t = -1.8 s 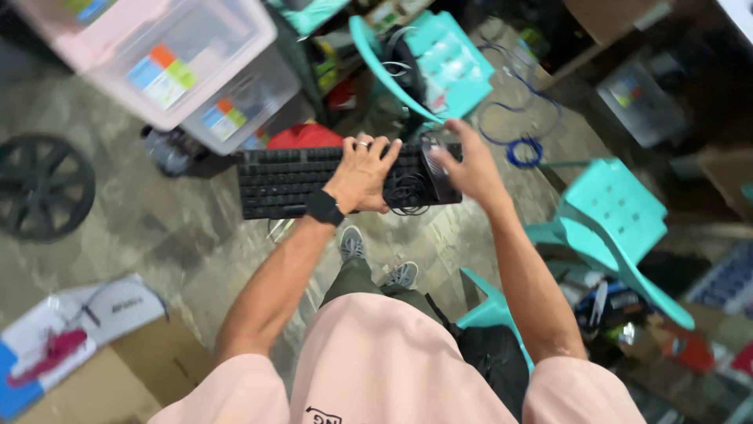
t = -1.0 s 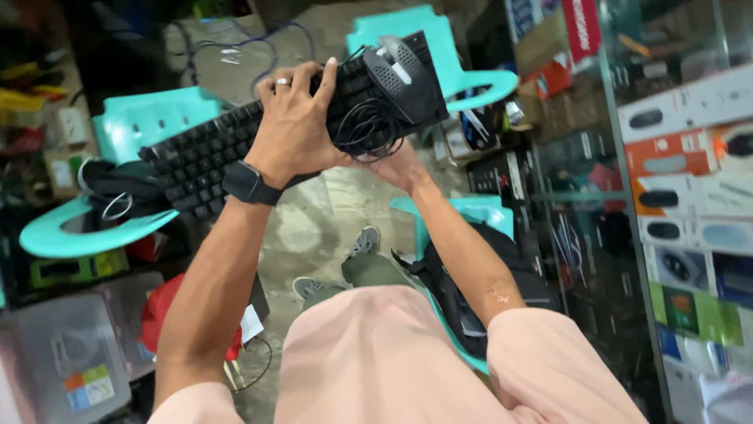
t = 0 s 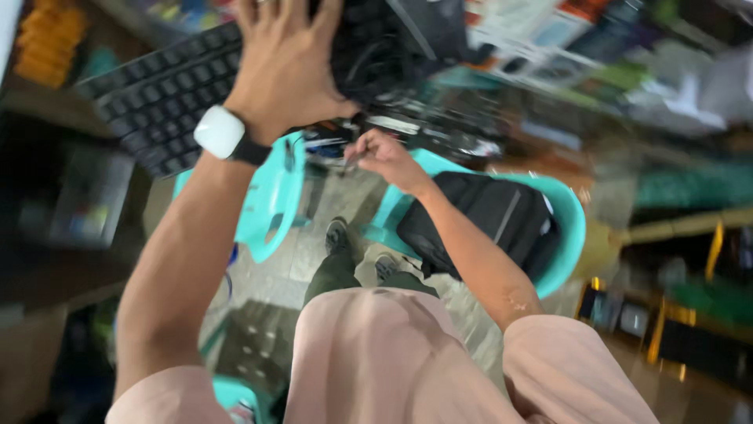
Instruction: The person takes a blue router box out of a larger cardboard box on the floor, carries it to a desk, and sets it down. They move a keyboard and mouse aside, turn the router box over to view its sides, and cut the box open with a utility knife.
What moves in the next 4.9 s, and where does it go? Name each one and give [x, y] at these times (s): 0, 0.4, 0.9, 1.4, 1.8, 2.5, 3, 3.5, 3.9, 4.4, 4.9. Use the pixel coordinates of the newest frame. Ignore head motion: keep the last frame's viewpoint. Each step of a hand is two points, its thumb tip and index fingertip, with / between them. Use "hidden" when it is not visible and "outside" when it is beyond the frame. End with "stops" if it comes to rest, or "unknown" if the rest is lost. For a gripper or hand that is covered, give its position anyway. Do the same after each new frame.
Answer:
black keyboard with mouse and coiled cord on top: [271, 71] [336, 75] [500, 221] [592, 290] [681, 264] [634, 206] [559, 204] [529, 187] stops
left hand: [346, 105]/outside [399, 134]/[454, 61] [496, 291]/[590, 263] [590, 347]/[684, 313] [677, 317]/outside [666, 247]/[716, 210] [585, 224]/[608, 192] [552, 200]/[567, 177] [548, 200]/[562, 177] [557, 198]/[556, 173] [586, 206]/[572, 179]
right hand: [358, 162]/[358, 151] [450, 188]/[457, 156] [619, 278]/[626, 273] outside outside [694, 249]/[730, 217] [597, 230]/[611, 200] [565, 214]/[571, 187] [563, 205]/[565, 185] [570, 202]/[568, 185] [574, 176]/[568, 164]

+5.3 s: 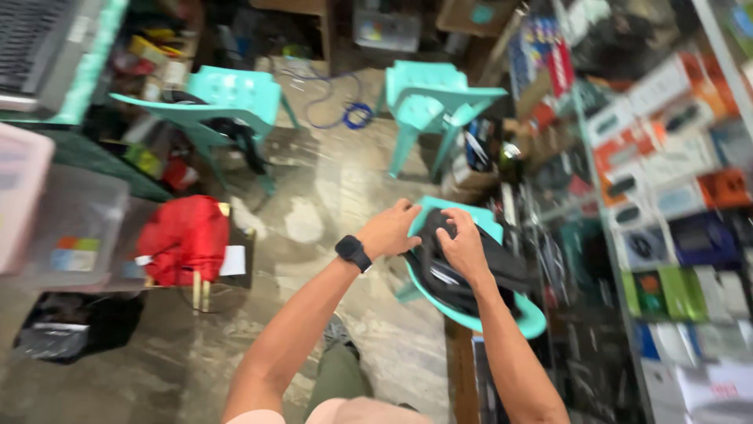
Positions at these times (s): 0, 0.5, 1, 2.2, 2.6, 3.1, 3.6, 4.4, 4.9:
left hand: [417, 241]/[418, 207] [311, 174]/[308, 145] [312, 70]/[303, 43] outside outside outside outside outside outside
right hand: [440, 231]/[444, 213] [362, 154]/[364, 131] [334, 64]/[330, 46] outside outside outside outside outside outside

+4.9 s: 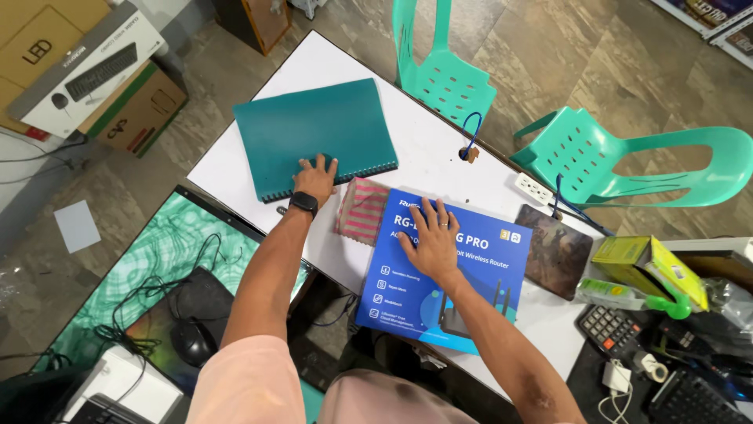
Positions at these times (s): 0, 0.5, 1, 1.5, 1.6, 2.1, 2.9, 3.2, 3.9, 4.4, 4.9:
teal spiral-bound folder: [315, 137] [301, 134] [323, 162] [459, 145] [490, 165] [480, 252] [459, 249] [463, 249] [461, 242] [473, 244] [483, 244]
left hand: [336, 188]/[335, 155] [315, 152]/[316, 140] [312, 174]/[318, 152] [409, 155]/[415, 122] [438, 154]/[447, 126] [466, 219]/[478, 213] [537, 242]/[536, 226] [533, 244]/[531, 232] [505, 247]/[502, 218] [494, 239]/[481, 227] [494, 241]/[492, 218]
right hand: [400, 234]/[413, 207] [401, 232]/[413, 206] [380, 185]/[381, 155] [491, 135]/[566, 85] [509, 141]/[593, 91] [529, 207]/[561, 173] [552, 243]/[561, 222] [564, 250]/[569, 231] [561, 243]/[566, 224] [499, 254]/[512, 230] [505, 245]/[514, 228]

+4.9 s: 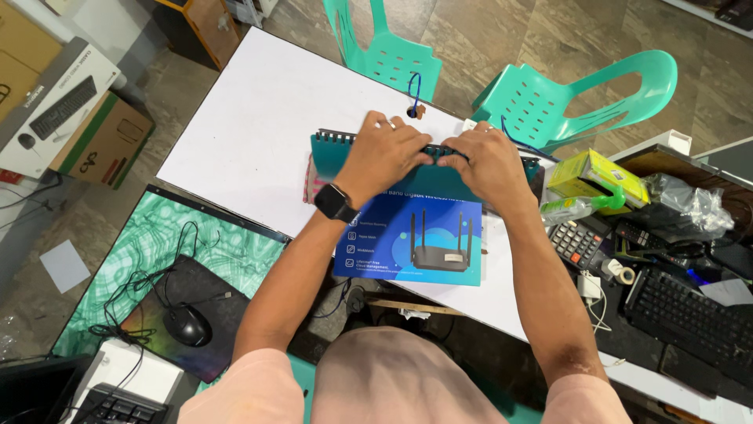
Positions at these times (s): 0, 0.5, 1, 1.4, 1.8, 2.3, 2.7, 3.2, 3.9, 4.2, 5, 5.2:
blue router box: [409, 224] [409, 224] [409, 224] [409, 224] [409, 224] [409, 224] [409, 224] [411, 218] [411, 218] [412, 222] [500, 243] [504, 238]
teal spiral-bound folder: [424, 167] [434, 167] [423, 165] [431, 175] [397, 163] [255, 102] [260, 110] [257, 125] stops
left hand: [429, 160]/[424, 139] [417, 154]/[404, 138] [375, 145]/[369, 135] [377, 158]/[373, 143] [338, 145]/[337, 136] [212, 125]/[212, 125] [201, 121]/[187, 109] [341, 204]/[339, 186] [348, 224]/[335, 198] [354, 233]/[338, 203] [406, 193]/[398, 169] [416, 185]/[408, 160]
right hand: [442, 164]/[447, 148] [432, 160]/[437, 142] [425, 164]/[433, 141] [393, 162]/[398, 146] [369, 156]/[370, 123] [375, 152]/[379, 124] [393, 167]/[395, 151] [400, 202]/[409, 174] [444, 227]/[463, 205] [465, 256]/[480, 232] [586, 244]/[584, 221] [585, 244]/[582, 221]

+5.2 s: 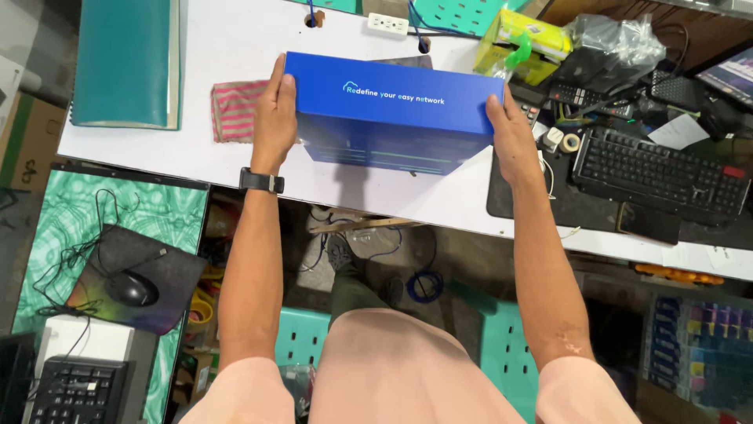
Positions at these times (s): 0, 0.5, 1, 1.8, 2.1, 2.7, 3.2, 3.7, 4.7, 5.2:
blue router box: [393, 108] [387, 108] [448, 114] [411, 117] [405, 121] [465, 129] [463, 131] [462, 132] [473, 130] [467, 130]
left hand: [290, 76]/[283, 54] [277, 73]/[275, 51] [343, 81]/[333, 52] [406, 111]/[402, 69] [509, 161]/[513, 88] [573, 175]/[618, 93] [569, 173]/[594, 112] [571, 176]/[588, 118] [532, 119]/[540, 109] [534, 119]/[543, 111]
right hand: [491, 99]/[491, 78] [451, 152]/[467, 108] [424, 128]/[451, 55] [474, 97]/[471, 64] [557, 122]/[563, 104] [592, 122]/[617, 106] [586, 114]/[631, 83] [597, 113]/[602, 106] [606, 77]/[595, 85] [612, 90]/[612, 75]

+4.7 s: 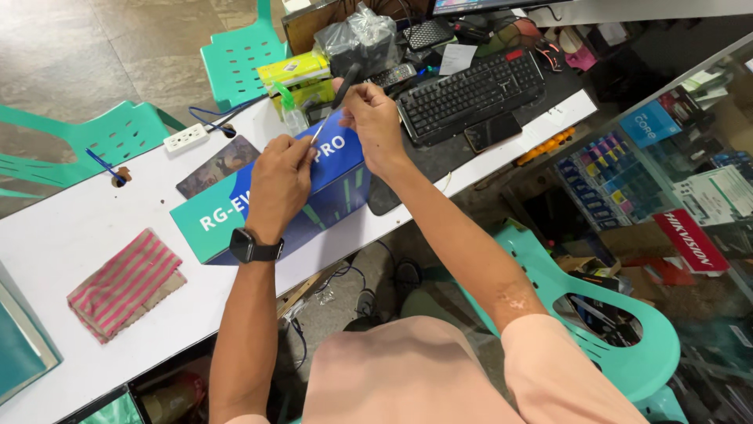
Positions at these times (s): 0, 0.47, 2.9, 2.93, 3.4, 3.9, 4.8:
blue router box: [280, 191] [277, 192] hidden hidden [287, 203] [321, 216] hidden
thin black-handled cutting tool: [339, 97] [348, 101] hidden hidden [314, 160] hidden hidden

